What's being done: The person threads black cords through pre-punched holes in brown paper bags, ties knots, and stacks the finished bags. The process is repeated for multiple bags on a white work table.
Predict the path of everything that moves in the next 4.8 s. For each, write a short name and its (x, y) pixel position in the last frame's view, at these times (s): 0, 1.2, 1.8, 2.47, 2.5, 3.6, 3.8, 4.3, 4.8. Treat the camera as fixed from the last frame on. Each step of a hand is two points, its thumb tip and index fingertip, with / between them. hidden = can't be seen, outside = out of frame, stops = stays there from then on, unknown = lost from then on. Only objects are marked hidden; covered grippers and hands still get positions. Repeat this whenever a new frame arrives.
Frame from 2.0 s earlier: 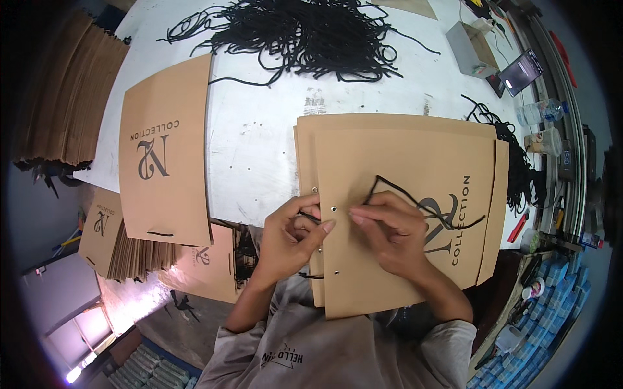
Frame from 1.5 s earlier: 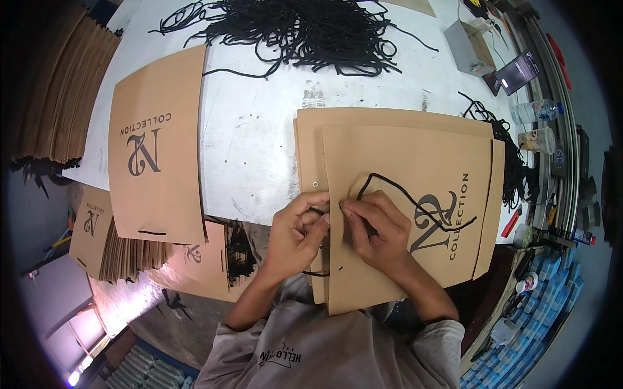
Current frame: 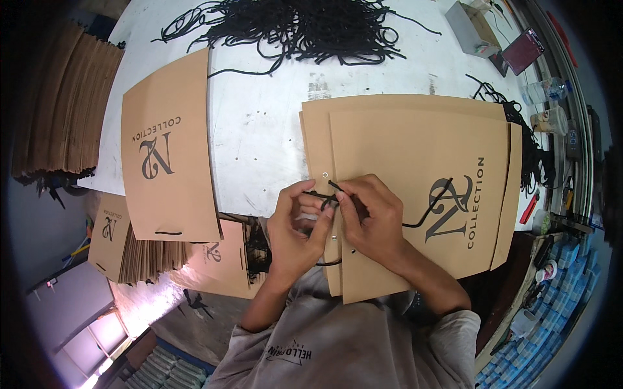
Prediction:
brown paper bag with logo: (423, 202) (419, 203) (421, 192) (426, 191) (426, 191) (445, 186) (444, 185) (435, 188) (433, 187)
black cord: (414, 225) (391, 204) (385, 178) (382, 176) (382, 174) (362, 174) stops
left hand: (328, 209)/(319, 190) (331, 246)/(323, 219) (335, 239)/(338, 205) (331, 236)/(332, 198) (330, 234)/(332, 196) (316, 217)/(313, 205) (319, 213)/(315, 199) (339, 224)/(344, 217) (325, 215)/(325, 209)
right hand: (342, 196)/(341, 186) (445, 198)/(451, 195) (364, 247)/(366, 237) (353, 242)/(352, 235) (353, 240)/(352, 233) (341, 221)/(340, 212) (347, 222)/(345, 214) (353, 219)/(348, 215) (344, 230)/(344, 215)

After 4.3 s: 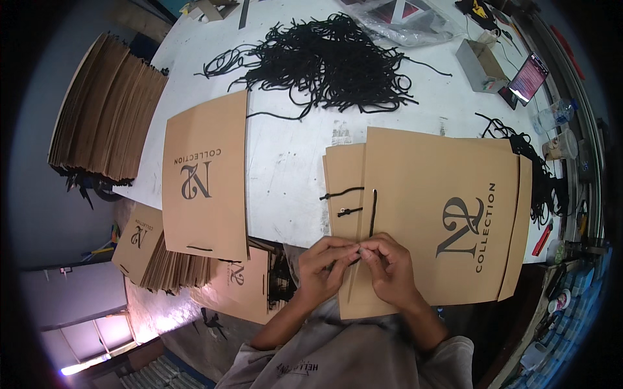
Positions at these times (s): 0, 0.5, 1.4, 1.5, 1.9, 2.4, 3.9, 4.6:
brown paper bag with logo: (438, 224) (435, 223) (438, 224) (437, 222) (430, 223) (371, 214) (208, 180) (202, 167)
black cord: (373, 216) (373, 214) (370, 213) (368, 216) (361, 229) (283, 231) (200, 243) (180, 229)
left hand: (352, 255)/(355, 248) (339, 246)/(340, 241) (311, 277)/(305, 265) (314, 235)/(306, 223) (307, 197)/(305, 190) (276, 236)/(279, 237) (194, 246)/(204, 247) (185, 236)/(184, 235)
right hand: (364, 250)/(359, 247) (355, 260)/(355, 246) (351, 268)/(351, 249) (374, 267)/(381, 241) (436, 238)/(463, 209) (421, 246)/(443, 205) (546, 212)/(554, 211) (553, 210)/(552, 209)

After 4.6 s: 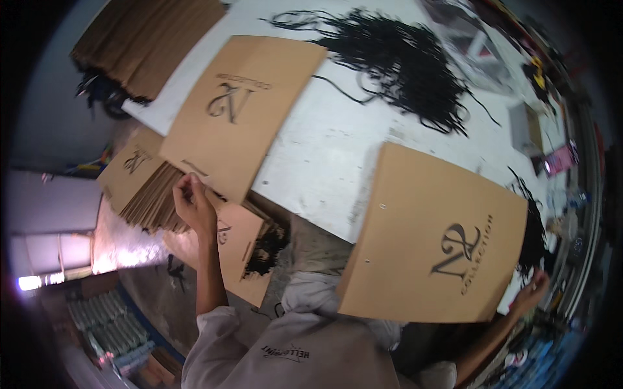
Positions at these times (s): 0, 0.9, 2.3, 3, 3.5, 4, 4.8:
black cord: hidden (445, 251) (442, 247) (441, 248) (443, 249) (445, 250) (432, 249)
left hand: (194, 177)/(193, 176) (372, 219)/(370, 202) (373, 226)/(380, 205) (361, 218)/(370, 200) (366, 218)/(375, 200) (369, 220)/(378, 201) (364, 214)/(379, 207)
right hand: (539, 274)/(538, 273) (402, 291)/(390, 278) (391, 224)/(394, 220) (385, 221)/(385, 219) (389, 223)/(391, 218) (391, 221)/(394, 217) (373, 248)/(370, 240)

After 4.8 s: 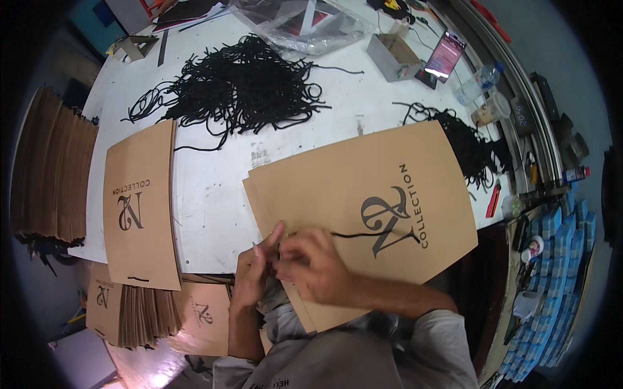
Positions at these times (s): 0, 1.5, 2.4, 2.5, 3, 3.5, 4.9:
black cord: (350, 235) (306, 221) (512, 219) hidden hidden hidden hidden
black cord: hidden hidden hidden hidden hidden (486, 180) (355, 199)
left hand: (262, 246)/(281, 228) (233, 245)/(265, 246) (287, 240)/(281, 217) (282, 239)/(277, 215) (264, 237)/(260, 219) (269, 250)/(262, 236) (295, 246)/(291, 229)
right hand: (292, 268)/(281, 264) (317, 221)/(321, 215) (516, 249)/(515, 247) (497, 258)/(496, 260) (473, 240)/(476, 237) (481, 178)/(480, 170) (308, 235)/(306, 232)

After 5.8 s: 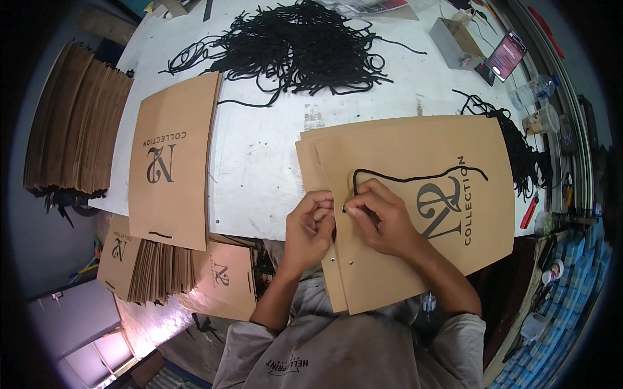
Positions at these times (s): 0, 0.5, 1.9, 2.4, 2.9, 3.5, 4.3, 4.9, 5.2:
black cord: (409, 180) (408, 179) (411, 184) (398, 187) (397, 193) (394, 188) (399, 190) (400, 189) (393, 187)
left hand: (334, 214)/(334, 195) (336, 215)/(337, 193) (335, 214)/(338, 198) (281, 211)/(283, 203) (336, 224)/(336, 208) (317, 215)/(314, 215) (309, 218)/(311, 217) (277, 205)/(275, 201) (342, 246)/(333, 244)
right hand: (356, 210)/(353, 207) (352, 209)/(354, 204) (357, 216)/(355, 211) (361, 211)/(361, 202) (340, 237)/(338, 230) (334, 214)/(328, 209) (332, 223)/(326, 213) (463, 192)/(468, 186) (392, 248)/(395, 237)

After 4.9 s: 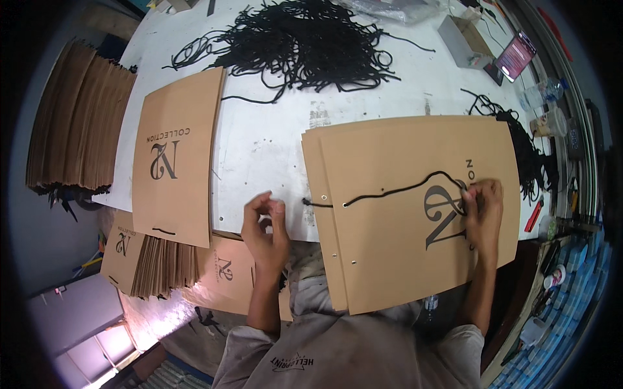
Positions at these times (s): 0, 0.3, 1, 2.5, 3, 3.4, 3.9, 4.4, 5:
brown paper bag with logo: (421, 211) (426, 207) (428, 207) (428, 203) (432, 203) (420, 204) (430, 188) (444, 194) (432, 213)
black cord: (404, 189) (398, 188) (391, 198) (357, 199) (358, 199) (353, 206) (349, 176) (247, 163) (292, 194)
left hand: (280, 204)/(277, 200) (345, 246)/(336, 244) (343, 251)/(342, 224) (339, 247)/(341, 240) (299, 277)/(299, 274) (301, 200)/(299, 192) (276, 184)/(259, 167) (245, 177)/(253, 169) (300, 209)/(293, 209)
right hand: (468, 193)/(473, 187) (396, 249)/(398, 238) (358, 255)/(363, 244) (350, 242)/(348, 239) (336, 251)/(331, 239) (437, 137)/(453, 98) (473, 113)/(494, 92) (456, 284)/(466, 272) (519, 188)/(521, 195)

